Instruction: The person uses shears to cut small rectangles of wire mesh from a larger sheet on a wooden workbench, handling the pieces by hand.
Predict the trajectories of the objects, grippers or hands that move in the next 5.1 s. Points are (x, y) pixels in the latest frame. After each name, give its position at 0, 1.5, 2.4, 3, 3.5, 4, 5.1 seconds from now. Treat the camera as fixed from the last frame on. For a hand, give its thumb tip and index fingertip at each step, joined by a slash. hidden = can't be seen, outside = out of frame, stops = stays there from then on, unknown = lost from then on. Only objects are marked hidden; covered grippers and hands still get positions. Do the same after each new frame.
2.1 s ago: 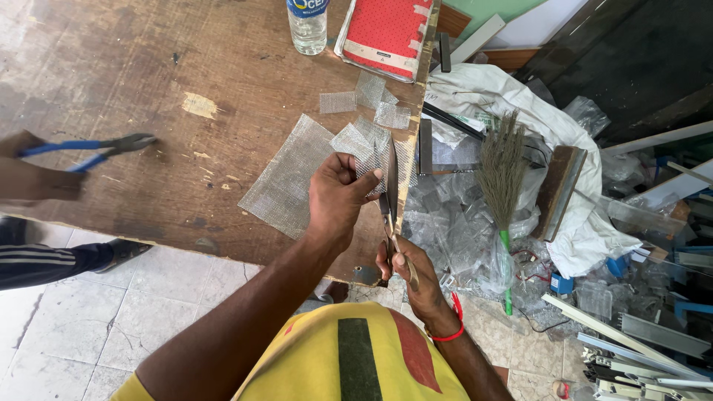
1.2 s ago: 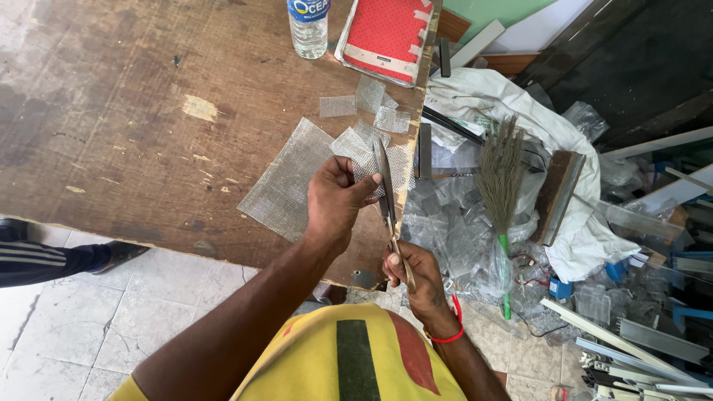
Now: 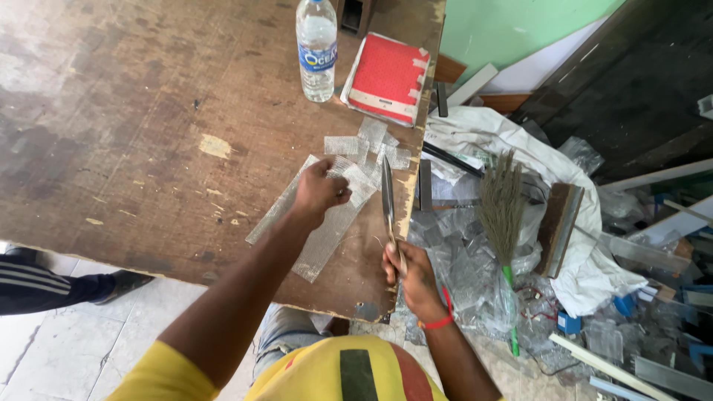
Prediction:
large metal shears: (391, 226) (387, 254) (380, 227) (378, 179) (378, 179) (376, 185) (392, 250)
small wire mesh piece: (340, 169) (379, 210) (366, 189) (366, 138) (366, 142) (365, 146) (315, 214)
left hand: (346, 180)/(344, 167) (375, 217)/(367, 220) (370, 193)/(363, 198) (367, 139)/(358, 144) (369, 144)/(360, 149) (368, 147)/(359, 153) (318, 220)/(314, 204)
right hand: (390, 246)/(385, 263) (393, 286)/(382, 296) (382, 254)/(380, 271) (379, 197)/(378, 217) (381, 196)/(376, 216) (377, 200)/(375, 219) (394, 277)/(385, 290)

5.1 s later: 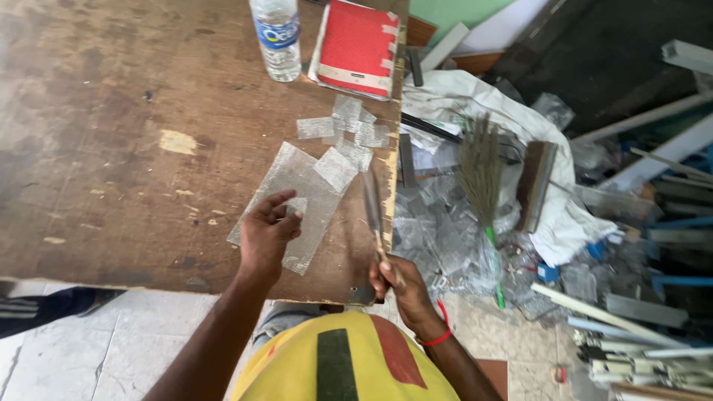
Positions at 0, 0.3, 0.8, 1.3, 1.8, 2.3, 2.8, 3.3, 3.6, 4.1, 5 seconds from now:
large metal shears: (379, 236) (364, 227) (359, 211) (348, 194) (348, 193) (349, 192) (349, 193) (348, 191) (348, 199) (344, 197) (343, 193)
small wire mesh piece: (294, 207) (291, 193) (325, 148) (328, 147) (329, 147) (330, 148) (329, 148) (321, 143) stops
left hand: (299, 213)/(292, 196) (292, 200)/(287, 192) (326, 159)/(323, 150) (335, 157)/(333, 153) (335, 158)/(333, 153) (336, 160)/(334, 154) (336, 162)/(332, 156) (326, 154)/(327, 148) (320, 153)/(321, 144) (325, 154)/(321, 148) (327, 154)/(320, 149)
right hand: (383, 264)/(374, 277) (352, 265)/(355, 265) (365, 234)/(347, 246) (352, 221)/(339, 234) (353, 221)/(340, 234) (353, 220)/(341, 234) (350, 219)/(348, 240) (349, 220)/(345, 238) (352, 227)/(345, 243) (347, 227)/(341, 242) (344, 222)/(342, 240)

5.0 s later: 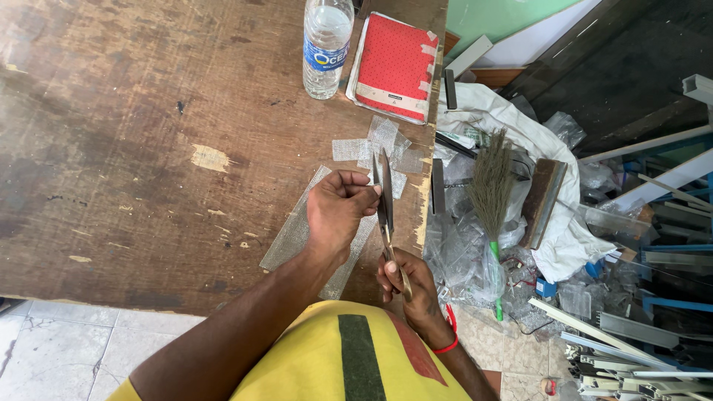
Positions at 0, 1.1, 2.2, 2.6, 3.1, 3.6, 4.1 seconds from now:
large metal shears: (387, 228) (387, 227) (420, 226) (413, 234) (389, 236) (399, 227) (399, 227)
large wire mesh sheet: (320, 234) (320, 234) (334, 235) (335, 226) stops
small wire mesh piece: (377, 186) (376, 189) (324, 157) (306, 146) stops
small wire mesh piece: hidden hidden (350, 184) (357, 175) (353, 167) (389, 169) (390, 169)
left hand: (376, 188)/(367, 182) (375, 191)/(374, 186) (358, 188)/(354, 151) (360, 173)/(356, 169) (361, 169)/(352, 162) (374, 181)/(365, 170) (376, 183)/(366, 171)
right hand: (390, 262)/(381, 276) (394, 259)/(380, 272) (416, 251)/(404, 265) (413, 263)/(396, 273) (400, 271)/(377, 276) (409, 264)/(386, 270) (407, 262)/(392, 274)

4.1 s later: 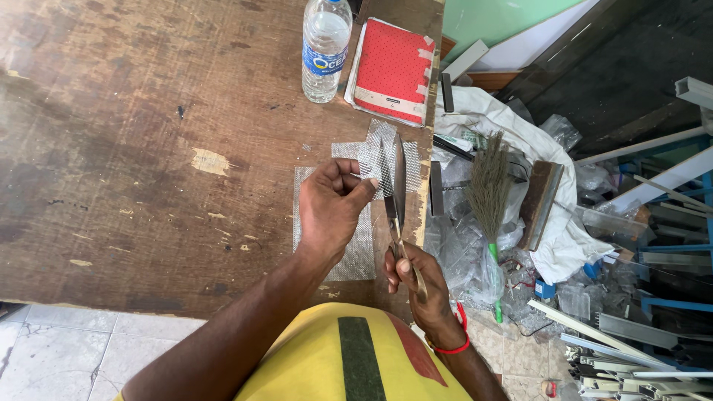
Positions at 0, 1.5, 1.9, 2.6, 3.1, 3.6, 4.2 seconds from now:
small wire mesh piece: (388, 168) (362, 170) (371, 168) (376, 171) (374, 172) (375, 177) (358, 152)
left hand: (373, 182)/(363, 170) (357, 180)/(360, 160) (370, 178)/(363, 160) (377, 184)/(364, 165) (375, 184)/(361, 164) (378, 189)/(365, 168) (368, 163)/(348, 133)

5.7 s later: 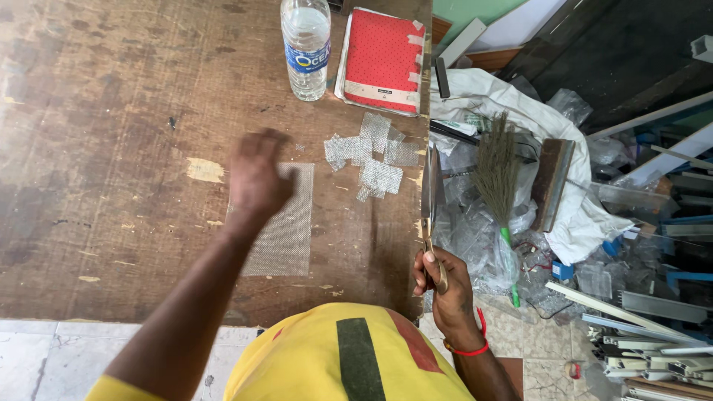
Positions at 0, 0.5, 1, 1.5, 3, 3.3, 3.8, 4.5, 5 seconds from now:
large metal shears: (429, 226) (453, 243) (423, 244) (405, 249) (409, 245) (406, 242) (409, 236) (419, 241) (397, 242)
small wire mesh piece: (374, 130) (382, 134) (366, 120) (398, 185) (388, 192) (390, 191) (393, 200) (359, 173) (380, 178)
left hand: (295, 172)/(286, 141) (382, 155)/(390, 116) (357, 124)/(352, 123) (387, 191)/(378, 186) (380, 173)/(380, 185) (380, 176)/(381, 187) (389, 186)/(386, 203) (364, 175)/(360, 179) (374, 176)/(368, 183)
right hand: (430, 252)/(416, 267) (450, 271)/(436, 287) (430, 279)/(406, 280) (419, 293)/(392, 287) (412, 283)/(408, 296) (410, 282)/(407, 298) (416, 277)/(403, 289) (422, 278)/(403, 283) (407, 281)/(383, 278)

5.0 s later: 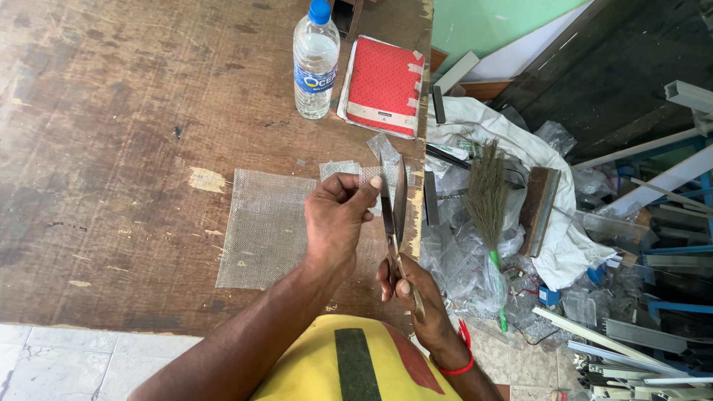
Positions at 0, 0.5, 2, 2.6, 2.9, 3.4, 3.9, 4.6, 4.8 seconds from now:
small wire mesh piece: (384, 178) (380, 182) (374, 175) (375, 183) (378, 185) (378, 186) (367, 185) (371, 190) (372, 191)
left hand: (376, 181)/(369, 188) (384, 189)/(377, 197) (369, 186)/(367, 174) (374, 191)/(370, 179) (378, 193)/(369, 178) (379, 194)/(370, 179) (371, 190)/(368, 175) (378, 195)/(368, 184) (379, 197)/(368, 185)

